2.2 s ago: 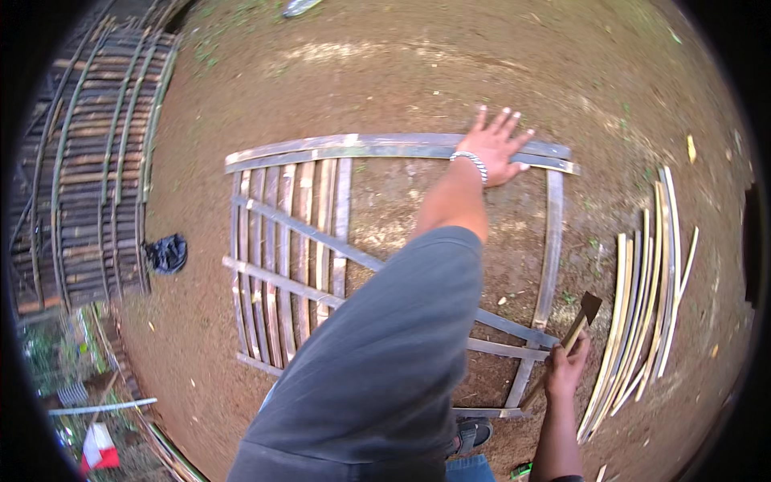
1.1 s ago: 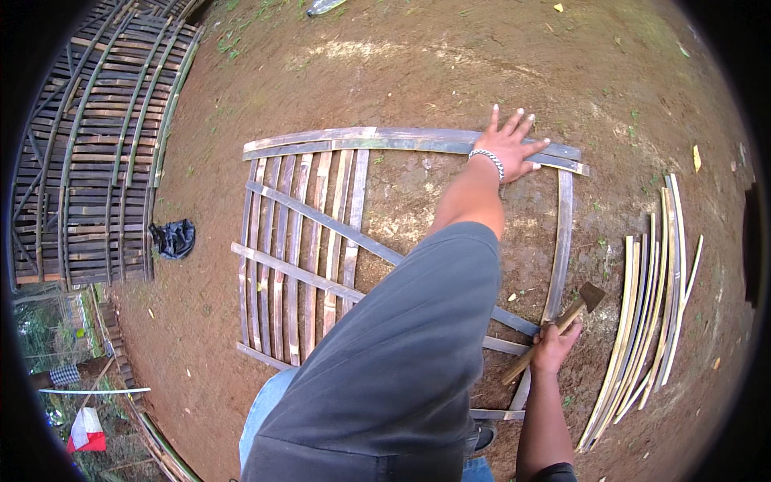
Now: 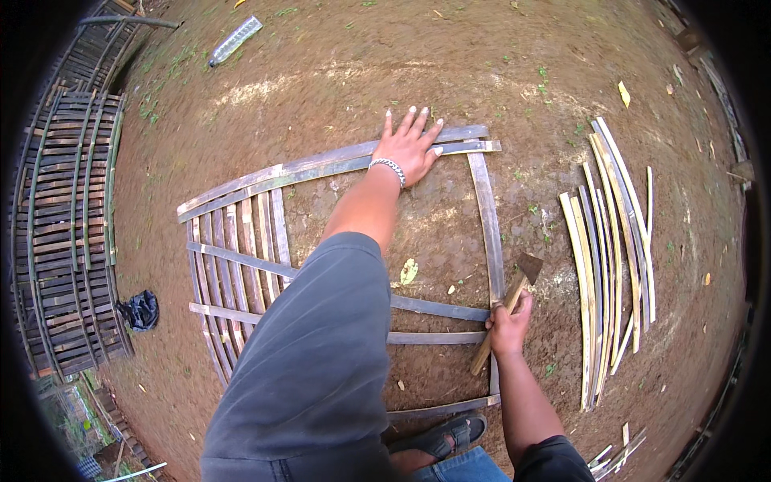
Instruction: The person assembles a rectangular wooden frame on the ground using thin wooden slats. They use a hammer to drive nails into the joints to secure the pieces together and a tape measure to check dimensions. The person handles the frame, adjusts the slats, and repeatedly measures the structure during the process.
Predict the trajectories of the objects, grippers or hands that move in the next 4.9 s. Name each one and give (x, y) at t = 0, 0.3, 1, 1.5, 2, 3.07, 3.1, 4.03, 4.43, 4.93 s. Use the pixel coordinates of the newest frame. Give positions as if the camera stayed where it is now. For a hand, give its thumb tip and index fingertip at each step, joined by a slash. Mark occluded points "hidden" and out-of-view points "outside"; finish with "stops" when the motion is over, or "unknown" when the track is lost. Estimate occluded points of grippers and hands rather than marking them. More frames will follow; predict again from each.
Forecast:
hatchet with wooden handle: (511, 301) (519, 261) (489, 185) (500, 184) (526, 192) (512, 175) (509, 172) (545, 172) stops
right hand: (499, 304)/(511, 289) (501, 267)/(509, 247) (481, 226)/(497, 204) (491, 223)/(509, 201) (522, 227)/(528, 203) (548, 192)/(545, 181) (548, 195)/(544, 183) (498, 121)/(508, 105) (455, 67)/(459, 64) (450, 57)/(460, 58)

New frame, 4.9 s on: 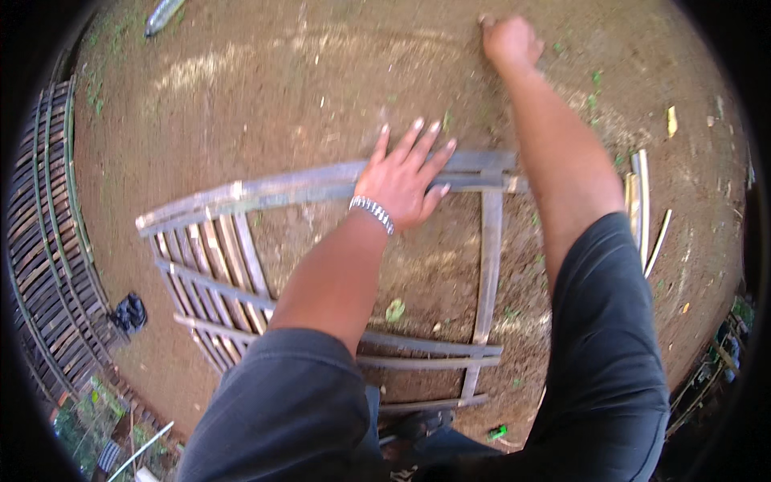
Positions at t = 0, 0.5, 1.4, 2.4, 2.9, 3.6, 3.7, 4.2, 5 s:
small metal nail: hidden hidden hidden (433, 359) hidden hidden hidden (481, 161) (489, 171)
left hand: (445, 184)/(451, 139) (444, 178)/(452, 130) (441, 166)/(455, 124) (432, 369)/(438, 360) (481, 183)/(483, 176) (492, 172)/(493, 165) (490, 172)/(491, 165) (491, 168)/(489, 160) (493, 174)/(490, 170)

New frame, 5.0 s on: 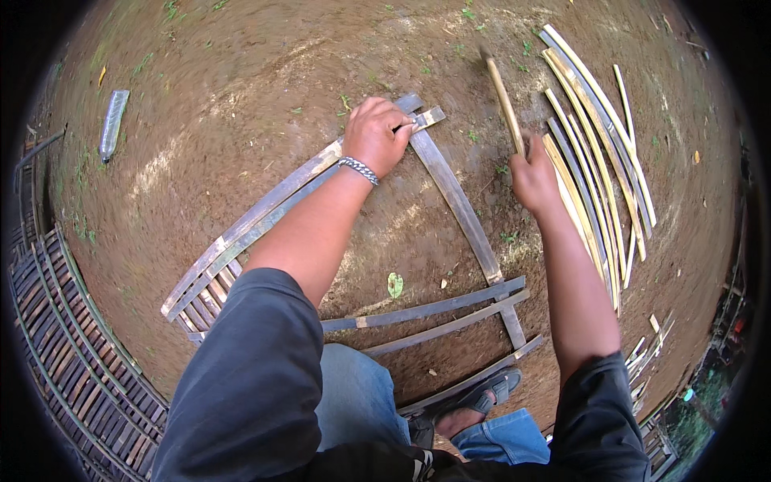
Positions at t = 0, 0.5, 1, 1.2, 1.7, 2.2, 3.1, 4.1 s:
hatchet with wooden handle: (506, 108) (458, 164) (469, 157) (459, 164) (458, 161) (471, 156) (471, 156) (449, 168)
small metal nail: (406, 125) (408, 124) (407, 124) (410, 127) (408, 124) (420, 112) hidden hidden
left hand: (411, 126)/(406, 124) (412, 127)/(409, 124) (412, 129)/(407, 124) (411, 128)/(407, 124) (412, 127)/(407, 124) (407, 127)/(406, 108) (382, 120)/(383, 80) (382, 121)/(386, 80)
right hand: (514, 158)/(524, 136) (470, 228)/(481, 203) (474, 226)/(484, 197) (473, 229)/(482, 200) (472, 228)/(480, 198) (479, 230)/(488, 198) (478, 228)/(487, 194) (470, 229)/(478, 198)

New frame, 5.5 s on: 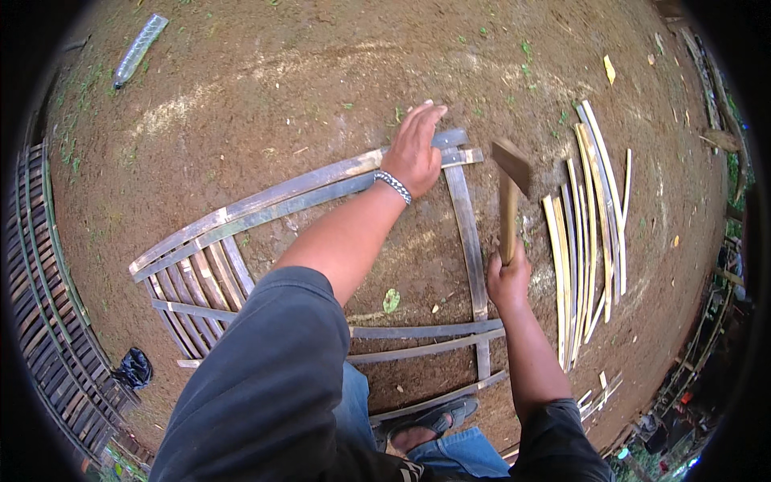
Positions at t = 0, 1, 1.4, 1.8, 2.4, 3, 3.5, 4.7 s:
hatchet with wooden handle: (508, 205) (546, 420) (529, 384) (538, 454) outside outside hidden hidden
left hand: (427, 146)/(441, 110) (231, 365)/(234, 359) (251, 422)/(245, 409) outside outside outside outside outside
right hand: (494, 250)/(501, 236) (522, 442)/(529, 436) (501, 420)/(503, 416) outside/(531, 478) outside outside outside outside

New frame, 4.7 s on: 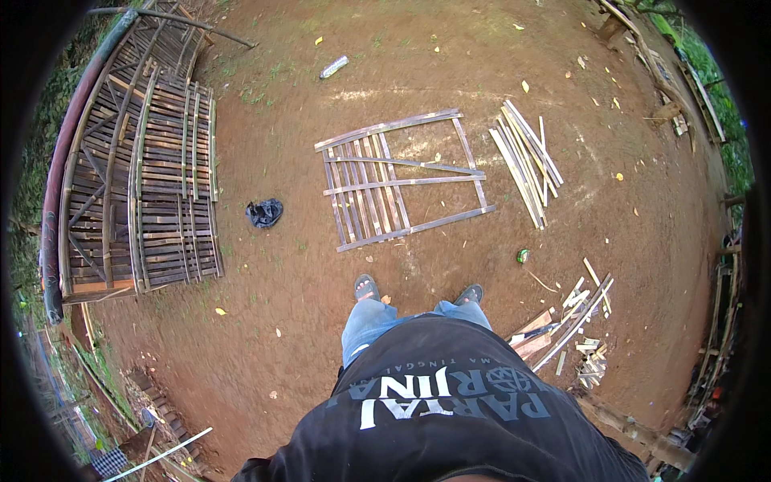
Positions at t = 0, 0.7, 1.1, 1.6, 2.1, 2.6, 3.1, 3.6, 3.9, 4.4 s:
hatchet with wooden handle: hidden hidden (508, 365) (488, 340) (478, 344) (470, 328) (355, 275) (298, 275) (311, 286) (332, 294)
left hand: (353, 388)/(357, 388) (321, 359)/(325, 360) (282, 342)/(287, 341) (290, 334)/(291, 337) (282, 329)/(283, 327) (297, 303)/(292, 296) (351, 286)/(361, 266) (319, 274)/(324, 271) (336, 299)/(334, 294) (343, 310)/(339, 304)
right hand: (508, 371)/(513, 371) (497, 395)/(501, 395) (491, 385)/(491, 386) (471, 366)/(474, 366) (477, 365)/(486, 365) (460, 349)/(468, 349) (363, 299)/(370, 283) (339, 292)/(356, 268) (346, 295)/(359, 271) (352, 306)/(359, 281)

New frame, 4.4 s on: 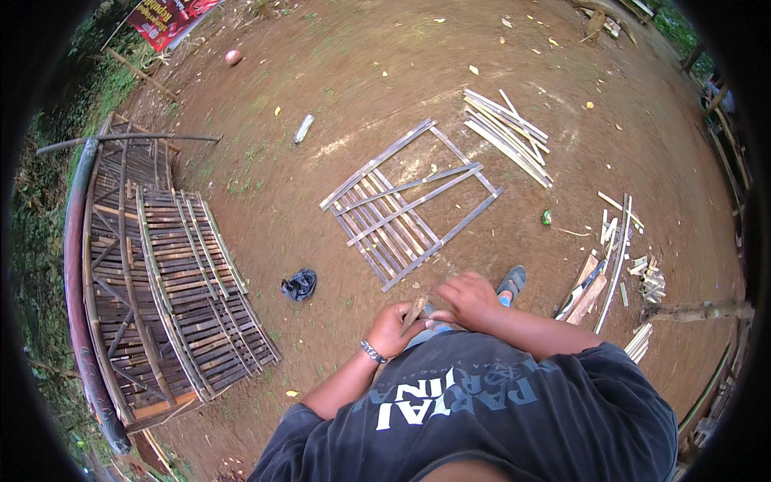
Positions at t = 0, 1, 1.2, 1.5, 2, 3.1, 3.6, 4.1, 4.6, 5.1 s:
hatchet with wooden handle: (413, 315) (397, 316) (395, 318) (399, 326) (421, 344) (381, 340) (351, 392) (372, 384) (375, 394) (376, 381)
left hand: (430, 324)/(423, 321) (428, 316)/(426, 314) (429, 317)/(426, 316) (432, 325)/(426, 320) (447, 354)/(441, 347) (392, 344)/(388, 343) (377, 389)/(369, 394) (379, 359)/(370, 355) (381, 371)/(374, 371) (379, 357)/(373, 356)
right hand: (436, 317)/(434, 291) (431, 312)/(427, 296) (430, 313)/(425, 297) (433, 317)/(426, 302) (443, 345)/(427, 308) (514, 290)/(507, 286) (537, 291)/(543, 280) (513, 285)/(520, 270) (527, 300)/(535, 286) (522, 294)/(529, 280)

